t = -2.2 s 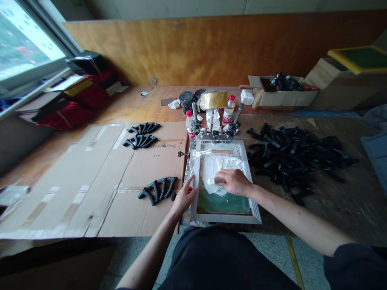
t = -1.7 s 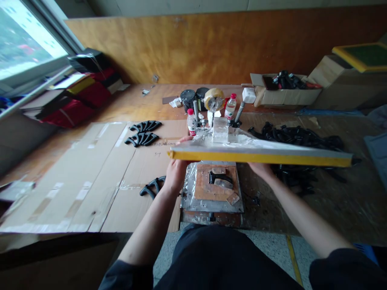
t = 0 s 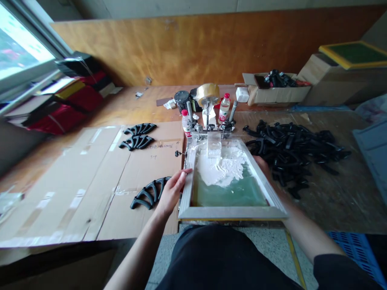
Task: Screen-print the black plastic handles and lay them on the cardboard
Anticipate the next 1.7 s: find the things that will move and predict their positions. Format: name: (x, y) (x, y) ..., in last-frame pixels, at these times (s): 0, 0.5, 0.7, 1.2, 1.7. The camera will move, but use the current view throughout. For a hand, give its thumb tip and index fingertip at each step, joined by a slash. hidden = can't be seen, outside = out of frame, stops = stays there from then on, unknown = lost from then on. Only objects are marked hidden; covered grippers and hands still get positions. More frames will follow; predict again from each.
hinged aluminium printing screen: (225, 177) (219, 177) (219, 177) (220, 177) (229, 141)
small ink-covered squeegee: (214, 146) (212, 172) (216, 190) (215, 175) (211, 127)
left hand: (184, 173)/(191, 170) (194, 186)/(191, 178) (194, 187)/(192, 179) (194, 186)/(191, 178) (170, 141)/(186, 139)
right hand: (242, 161)/(237, 157) (216, 174)/(213, 175) (224, 187)/(217, 190) (213, 179)/(209, 175) (241, 152)/(242, 155)

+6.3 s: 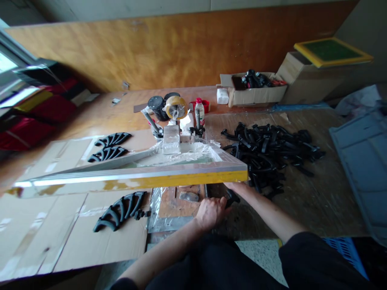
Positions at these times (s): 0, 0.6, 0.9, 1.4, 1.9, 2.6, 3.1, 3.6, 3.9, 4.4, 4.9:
hinged aluminium printing screen: (169, 165) (169, 165) (169, 165) (170, 160) (183, 197) (189, 190) (189, 192) (188, 151) (192, 147) stops
small ink-covered squeegee: (171, 139) (171, 139) (171, 139) (171, 139) (171, 139) (176, 209) (173, 185) (171, 138) stops
curved black plastic handle: (230, 198) (222, 190) (207, 191) (179, 194) hidden hidden hidden (184, 192) (181, 190) (90, 245) (87, 241)
left hand: (229, 205)/(222, 203) (223, 193)/(221, 186) (197, 193)/(199, 187) (87, 170)/(111, 165) (136, 205)/(146, 197) (156, 204)/(158, 194) (152, 205)/(154, 193) (98, 169)/(124, 160) (151, 195)/(167, 193) (97, 234)/(109, 236) unknown
right hand: (218, 172)/(216, 169) (242, 154)/(239, 153) (246, 155)/(243, 151) (180, 196)/(177, 195) unknown

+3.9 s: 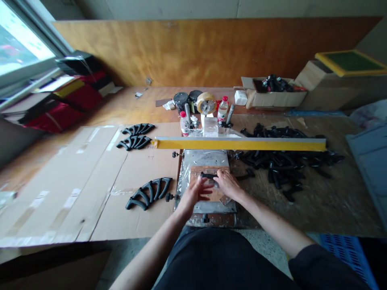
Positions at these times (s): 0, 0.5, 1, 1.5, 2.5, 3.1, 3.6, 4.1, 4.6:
hinged aluminium printing screen: (223, 141) (223, 141) (223, 141) (223, 141) (223, 141) (223, 141) (227, 161) (222, 171) (218, 180)
small ink-covered squeegee: (210, 126) (210, 126) (210, 126) (210, 126) (210, 126) (210, 126) (210, 126) (210, 161) (209, 181)
nested bunch of black handles: (151, 192) (151, 192) (151, 192) (151, 189) (132, 163) (132, 159) stops
curved black plastic handle: (137, 203) (137, 203) (137, 203) (132, 201) (115, 163) stops
curved black plastic handle: (212, 176) (127, 218) (126, 214) (125, 210) (108, 167) (111, 164) stops
curved black plastic handle: hidden hidden (214, 177) (213, 177) (213, 177) (206, 177) hidden hidden hidden
left hand: (199, 173)/(206, 175) (133, 209)/(143, 212) unknown
right hand: (213, 181)/(215, 181) (262, 163)/(256, 160) (218, 179)/(209, 176) (177, 187)/(175, 187) (143, 193)/(140, 186) (194, 180)/(190, 172) (224, 176)/(221, 175) (209, 165)/(208, 162) (214, 182)/(210, 185)

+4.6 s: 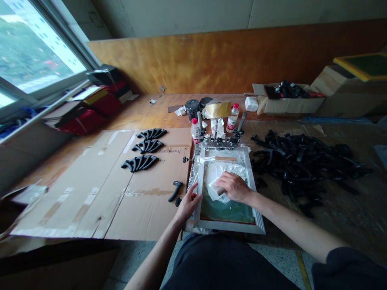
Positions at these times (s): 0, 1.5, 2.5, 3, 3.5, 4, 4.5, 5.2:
hinged aluminium printing screen: (227, 188) (239, 151) (235, 148) (227, 190) (226, 186) (227, 186) (235, 153) (232, 150)
small ink-covered squeegee: (220, 190) (218, 135) (218, 135) (218, 135) (223, 199) (222, 186) (219, 136) (219, 136)
curved black plastic handle: hidden (208, 191) (181, 190) (168, 190) stops
curved black plastic handle: hidden hidden (219, 189) hidden hidden hidden (221, 188) (167, 190)
left hand: (201, 195)/(197, 185) (212, 189)/(211, 195) (183, 152)/(193, 148) (199, 194)/(197, 186) (200, 195)/(198, 188) (200, 194)/(197, 187) (184, 155)/(193, 151) (173, 189)/(175, 195)
right hand: (225, 191)/(221, 193) (216, 197)/(215, 201) (222, 189)/(214, 185) (236, 162)/(235, 151) (229, 193)/(226, 197) (220, 187)/(217, 184) (246, 164)/(247, 165) (248, 169)/(247, 171)

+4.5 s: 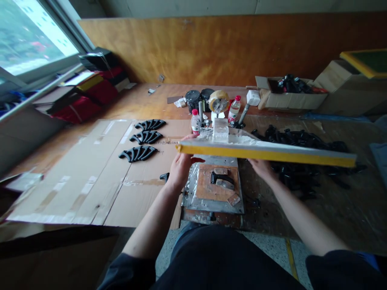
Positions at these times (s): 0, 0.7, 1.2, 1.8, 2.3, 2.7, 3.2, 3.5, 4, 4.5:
hinged aluminium printing screen: (236, 145) (232, 142) (232, 142) (236, 138) (235, 156) (235, 142) (238, 143) stops
curved black plastic handle: (222, 177) (166, 179) (164, 181) (162, 184) stops
curved black plastic handle: hidden hidden (257, 169) (218, 177) (217, 177) (223, 177) (218, 179) (215, 180) (211, 181) (210, 183)
left hand: (186, 142)/(194, 140) (172, 179)/(174, 185) unknown
right hand: (246, 156)/(247, 157) (247, 162)/(246, 164) (256, 175)/(252, 173) (221, 180)/(214, 177) (214, 195)/(210, 185) (230, 174)/(225, 172) unknown

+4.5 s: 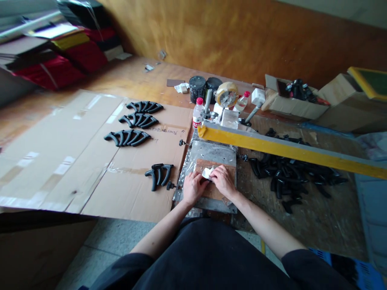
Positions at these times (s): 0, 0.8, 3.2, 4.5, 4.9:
hinged aluminium printing screen: (254, 143) (254, 143) (254, 143) (235, 181) (229, 181)
small ink-covered squeegee: (230, 119) (230, 119) (230, 119) (230, 119) (223, 151)
curved black plastic handle: (206, 180) (207, 179) (221, 175) hidden hidden
left hand: (207, 181)/(205, 179) (207, 181)/(206, 179) (206, 180)/(206, 179) (193, 171)/(198, 169) (198, 183)/(193, 171)

